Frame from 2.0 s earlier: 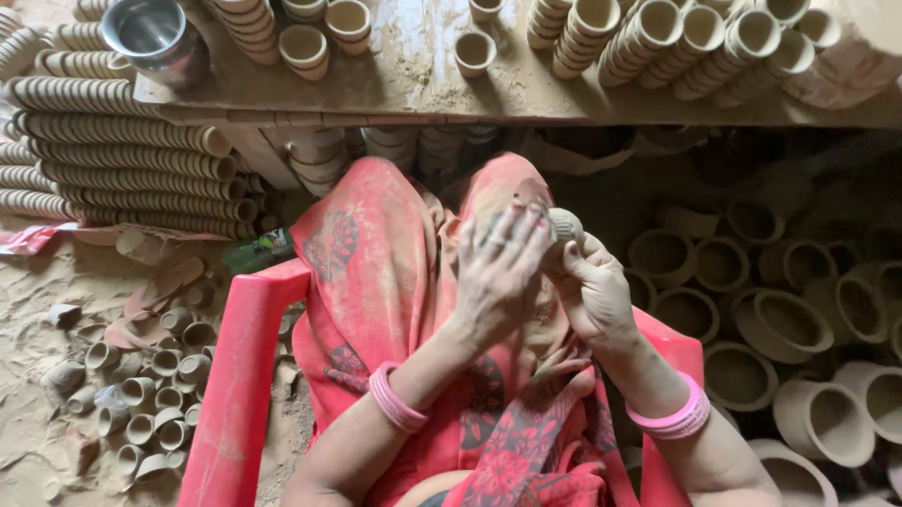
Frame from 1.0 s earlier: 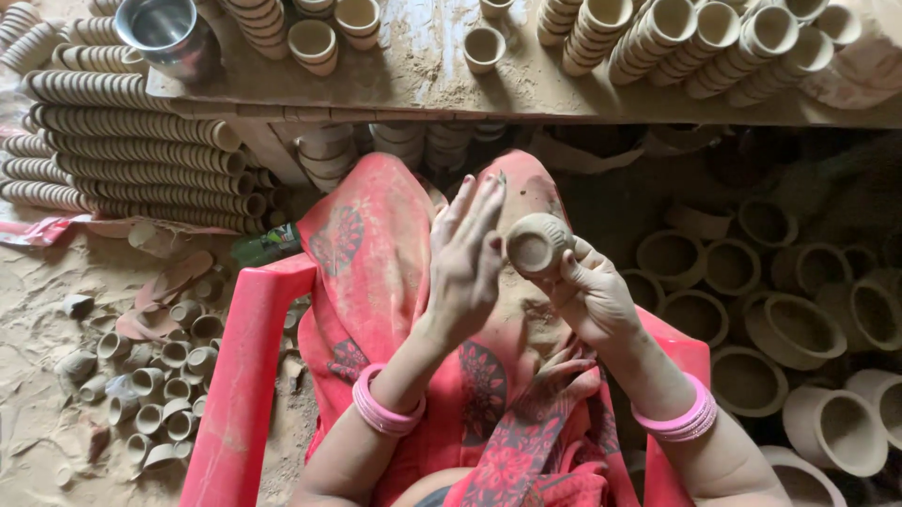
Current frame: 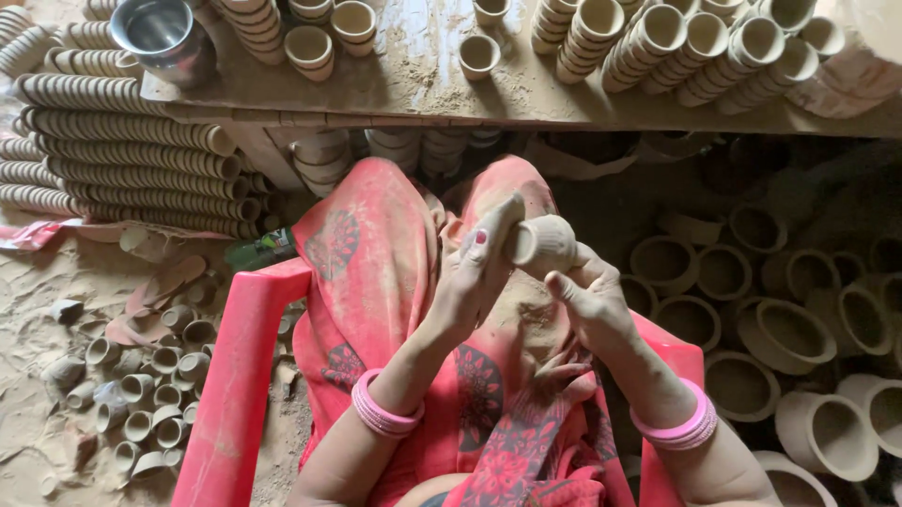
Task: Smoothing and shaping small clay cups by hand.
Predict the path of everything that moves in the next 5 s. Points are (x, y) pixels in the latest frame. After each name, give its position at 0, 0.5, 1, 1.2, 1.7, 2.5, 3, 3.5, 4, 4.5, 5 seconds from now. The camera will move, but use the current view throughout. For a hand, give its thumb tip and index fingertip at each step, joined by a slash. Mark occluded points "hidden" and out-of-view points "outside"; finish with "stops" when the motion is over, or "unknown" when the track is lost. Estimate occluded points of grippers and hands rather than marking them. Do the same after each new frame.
dusty sanding pad: (496, 253) (499, 260) (504, 240) (506, 231) (492, 229) (496, 260) (501, 250) (506, 241) (480, 245) (457, 249) (488, 227)
left hand: (485, 235)/(513, 205) (476, 237)/(508, 211) (529, 247)/(519, 193) (553, 281)/(547, 216) (544, 250)/(540, 198) (480, 235)/(522, 203) (531, 279)/(536, 220) (563, 278)/(556, 221) (509, 228)/(505, 184) (436, 210)/(446, 176) (549, 269)/(545, 214)
right hand: (545, 272)/(541, 247) (550, 277)/(551, 255) (544, 276)/(537, 258) (554, 272)/(545, 255) (547, 279)/(537, 261) (549, 282)/(544, 255) (547, 281)/(547, 261) (545, 284)/(540, 271) (543, 286)/(533, 269) (567, 265)/(537, 232) (572, 251)/(555, 226)

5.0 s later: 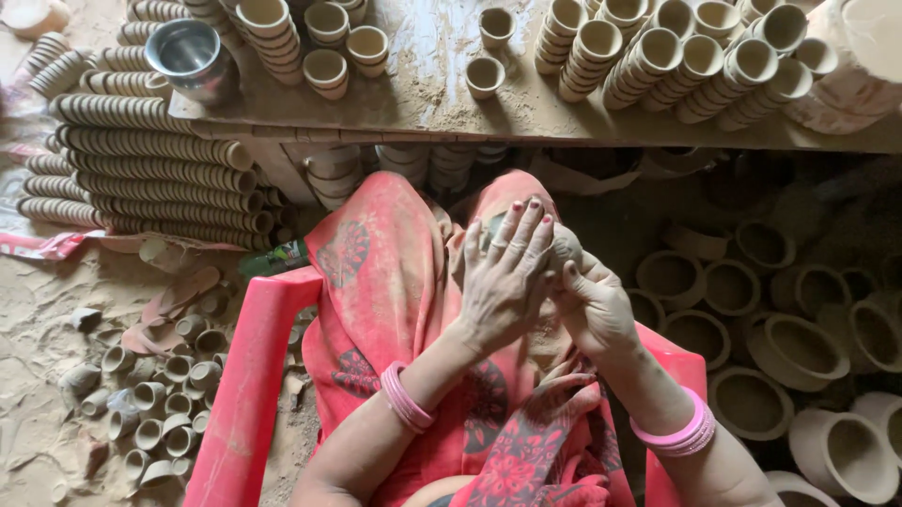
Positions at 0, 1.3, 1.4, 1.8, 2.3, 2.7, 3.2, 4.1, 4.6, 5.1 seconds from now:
small clay cup: (561, 249) (552, 247) (555, 243) (568, 240) (552, 253) (535, 258) (540, 269) (568, 259) (600, 285) (590, 284)
dusty sanding pad: (493, 235) (486, 232) (512, 257) (524, 270) (508, 278) (496, 283) (501, 266) (486, 247) (526, 252) (539, 262)
left hand: (553, 276)/(548, 222) (497, 261)/(497, 216) (535, 292)/(537, 247) (561, 302)/(568, 262) (515, 249)/(522, 216) (484, 234)/(516, 222) (515, 278)/(514, 223) (472, 253)/(487, 205) (586, 337)/(596, 263) (593, 340)/(611, 289)
right hand: (576, 260)/(559, 235) (592, 248)/(562, 228) (589, 249)/(564, 230) (587, 252)/(571, 234) (584, 252)/(557, 234) (577, 251)/(544, 239) (579, 252)/(536, 244) (587, 286)/(566, 236) (619, 234)/(556, 265) (568, 279)/(548, 267)

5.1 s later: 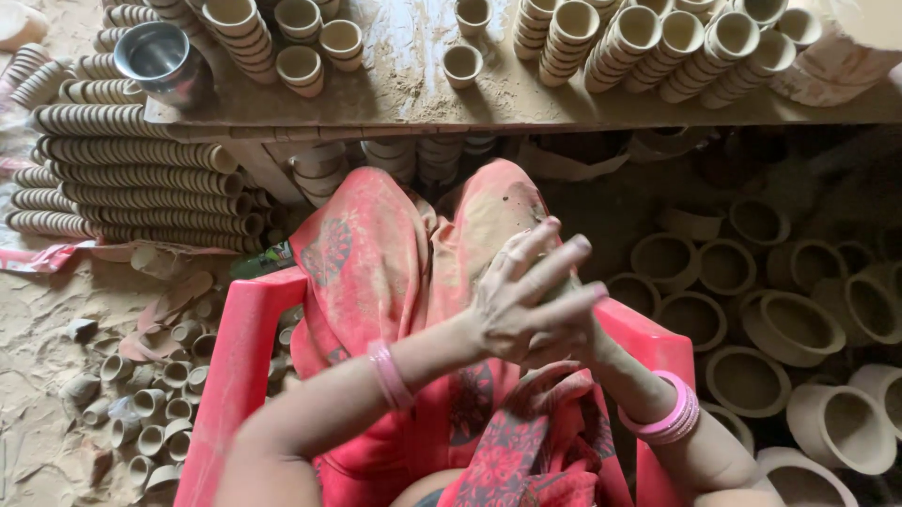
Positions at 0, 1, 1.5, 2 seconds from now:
small clay cup: (578, 281) (559, 280) (559, 277) hidden
dusty sanding pad: (521, 262) (552, 305) (557, 287) (563, 267)
left hand: (579, 338)/(593, 287) (580, 293)/(578, 238) (528, 254)/(519, 192) (583, 303)/(598, 267)
right hand: (558, 277)/(539, 266) (564, 271)/(567, 270) (605, 254)/(569, 244) (550, 294)/(561, 274)

